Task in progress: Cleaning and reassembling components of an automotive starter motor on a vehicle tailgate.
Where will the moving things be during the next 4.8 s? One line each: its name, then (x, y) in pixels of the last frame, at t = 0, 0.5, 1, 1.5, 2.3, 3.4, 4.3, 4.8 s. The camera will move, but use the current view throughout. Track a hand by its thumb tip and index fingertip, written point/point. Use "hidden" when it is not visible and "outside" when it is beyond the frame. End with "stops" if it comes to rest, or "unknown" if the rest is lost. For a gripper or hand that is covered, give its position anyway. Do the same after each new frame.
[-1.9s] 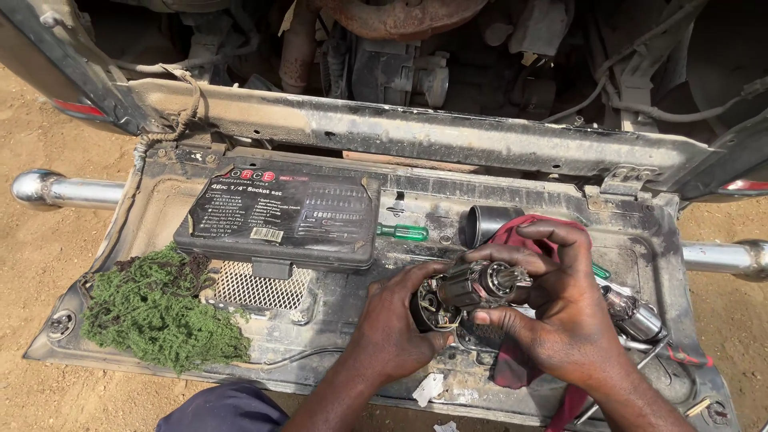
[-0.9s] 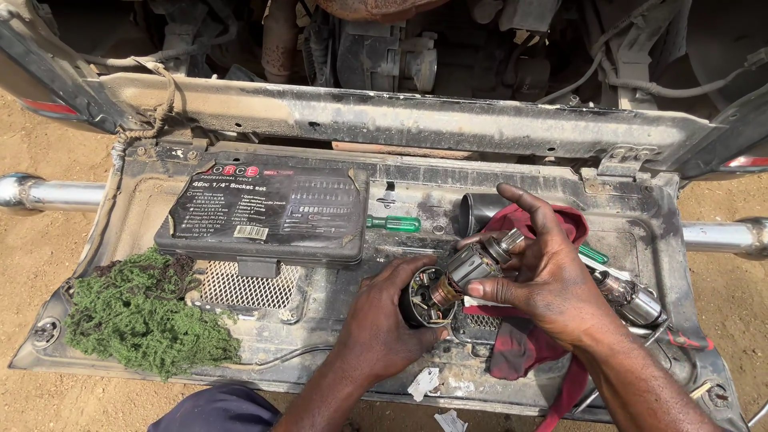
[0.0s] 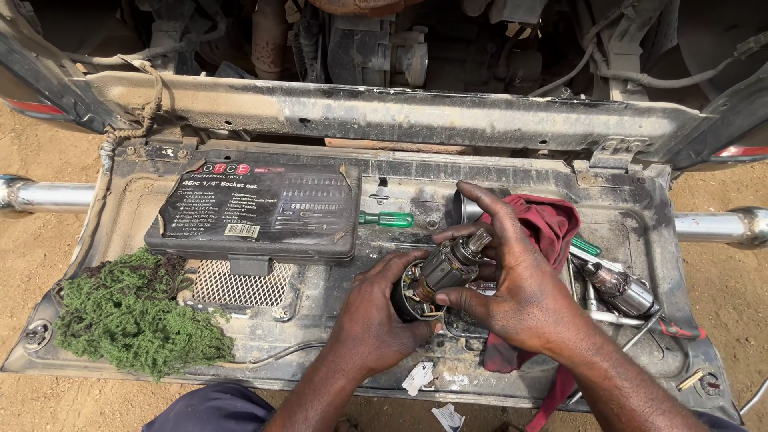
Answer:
starter motor armature: (449, 265) (453, 260) (450, 261) (444, 260) (448, 256) (439, 257) (538, 235) (560, 224)
round black brush holder cap: (419, 292) (421, 290) (420, 291) (417, 290) (412, 282) (409, 277) (410, 280) (410, 274)
left hand: (440, 332)/(425, 254) (440, 331)/(425, 254) (441, 328)/(425, 252) (443, 328)/(424, 252) (443, 326)/(423, 244) (440, 302)/(435, 214) (421, 335)/(424, 204) (389, 222)/(409, 198)
right hand: (441, 298)/(462, 185) (436, 291)/(458, 169) (441, 294)/(445, 171) (431, 293)/(445, 196) (428, 291)/(453, 205) (431, 285)/(458, 207) (518, 259)/(588, 157) (543, 252)/(620, 144)

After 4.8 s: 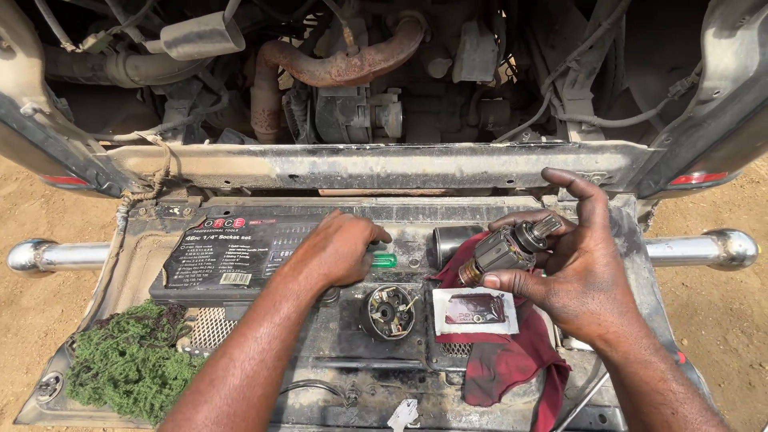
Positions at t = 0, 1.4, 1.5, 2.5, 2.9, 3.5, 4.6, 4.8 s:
starter motor armature: (506, 250) (400, 312) (396, 308) (420, 315) (409, 301) (429, 310) (425, 315) (423, 318)
green-handled screwdriver: hidden (570, 240) (556, 244) (458, 311) (448, 293) (459, 297) (467, 310) (467, 324)
left hand: (367, 258)/(385, 234) (462, 326)/(434, 259) (456, 320)/(427, 259) (463, 329)/(447, 273) (449, 313)/(422, 243) (447, 321)/(436, 251) (461, 330)/(444, 256) (464, 343)/(446, 256)
right hand: (493, 276)/(550, 175) (563, 256)/(559, 227) (554, 250)/(553, 212) (593, 206)/(581, 201) (538, 306)/(473, 261) (533, 320)/(484, 289) (525, 277)/(517, 279) (518, 294)/(513, 293)

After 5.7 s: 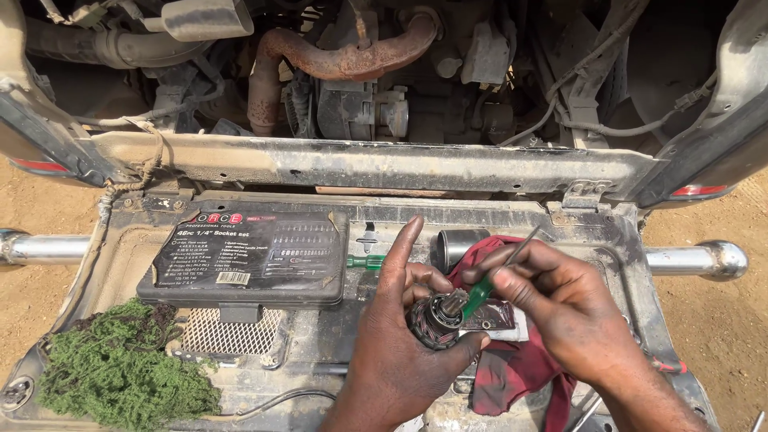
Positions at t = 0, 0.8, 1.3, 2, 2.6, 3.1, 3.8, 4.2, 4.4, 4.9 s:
starter motor armature: (437, 319) (451, 300) (472, 271) (486, 260) (478, 268) (478, 267) (439, 282) (437, 283) (433, 282) (427, 283)
round black brush holder cap: hidden hidden (386, 316) (411, 308) (411, 308) (397, 294) (402, 303) (404, 306) stops
green-handled screwdriver: (479, 294) (512, 299) (522, 284) (541, 274) (532, 273) (537, 279) (490, 290) (486, 286) (481, 288) (473, 290)
left hand: (482, 342)/(413, 221) (487, 374)/(409, 206) (392, 363)/(385, 249) (438, 348)/(393, 246) (435, 352)/(412, 279) (433, 325)/(388, 247) (437, 330)/(401, 268) (437, 333)/(410, 269) (437, 338)/(412, 271) (442, 344)/(413, 274)
right hand: (489, 302)/(476, 293) (462, 324)/(456, 300) (480, 275)/(478, 245) (486, 277)/(496, 235) (475, 282)/(484, 245) (475, 287)/(488, 252) (437, 308)/(448, 265) (432, 307)/(443, 266) (425, 307)/(442, 264) (417, 299)/(443, 251)

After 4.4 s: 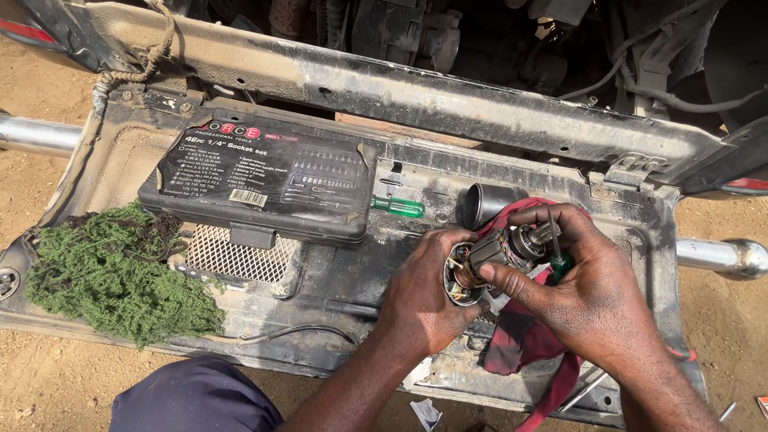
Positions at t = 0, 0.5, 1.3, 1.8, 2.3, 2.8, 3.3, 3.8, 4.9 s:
starter motor armature: (500, 251) (494, 251) (489, 247) (491, 245) (489, 250) (488, 252) (479, 251) (473, 252) (457, 250)
green-handled screwdriver: (559, 266) (550, 267) (540, 266) (539, 266) hidden hidden hidden (524, 269) (606, 218)
left hand: (484, 309)/(469, 234) (486, 316)/(465, 237) (491, 314)/(469, 238) (466, 272)/(478, 216) (494, 240)/(493, 245) (489, 242)/(489, 249) (487, 244)/(492, 225) (478, 251)/(488, 222) (455, 244)/(475, 236)
right hand: (489, 277)/(512, 233) (482, 267)/(517, 218) (482, 269)/(524, 216) (486, 268)/(520, 214) (478, 280)/(506, 220) (475, 280)/(499, 220) (473, 282)/(493, 216) (467, 292)/(482, 214) (598, 224)/(609, 186)

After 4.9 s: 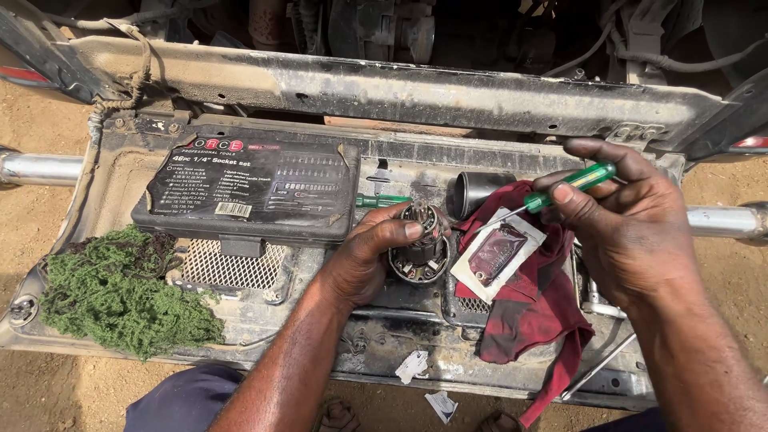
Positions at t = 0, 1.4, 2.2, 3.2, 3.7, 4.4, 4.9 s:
starter motor armature: (420, 235) (422, 242) (424, 274) (437, 259) (427, 240) (443, 252) (433, 248)
round black brush holder cap: (420, 257) (423, 259) (429, 258) (444, 270) (429, 256) (423, 254) (411, 253)
green-handled screwdriver: (566, 188) (501, 205) (486, 281) (504, 275) (552, 248) (613, 221) (463, 303)
left hand: (412, 229)/(441, 220) (413, 245)/(444, 227) (419, 306)/(441, 203) (432, 281)/(446, 232) (440, 249)/(439, 219) (464, 266)/(435, 216) (505, 317)/(469, 224)
right hand: (558, 196)/(567, 156) (482, 205)/(505, 169) (476, 299)/(454, 258) (500, 291)/(487, 255) (534, 243)/(541, 220) (570, 235)/(585, 222) (464, 320)/(460, 266)

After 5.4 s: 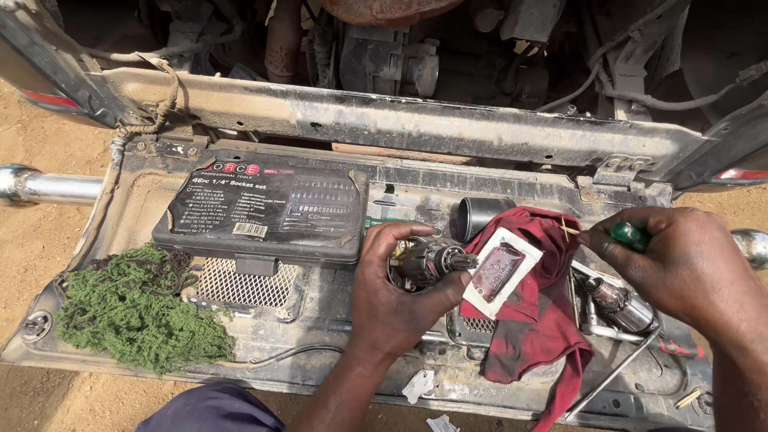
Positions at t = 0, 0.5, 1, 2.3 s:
starter motor armature: (432, 260) (409, 248) (417, 241) (567, 212)
round black brush holder cap: (410, 266) (421, 275) (457, 277) (597, 257)
green-handled screwdriver: (628, 236) (546, 281) hidden hidden
left hand: (464, 283)/(428, 229) (426, 248)/(415, 232) (383, 225)/(437, 217) (555, 244)/(485, 84)
right hand: (582, 254)/(592, 244) (540, 291)/(548, 266) (431, 329)/(454, 228) (658, 244)/(553, 221)

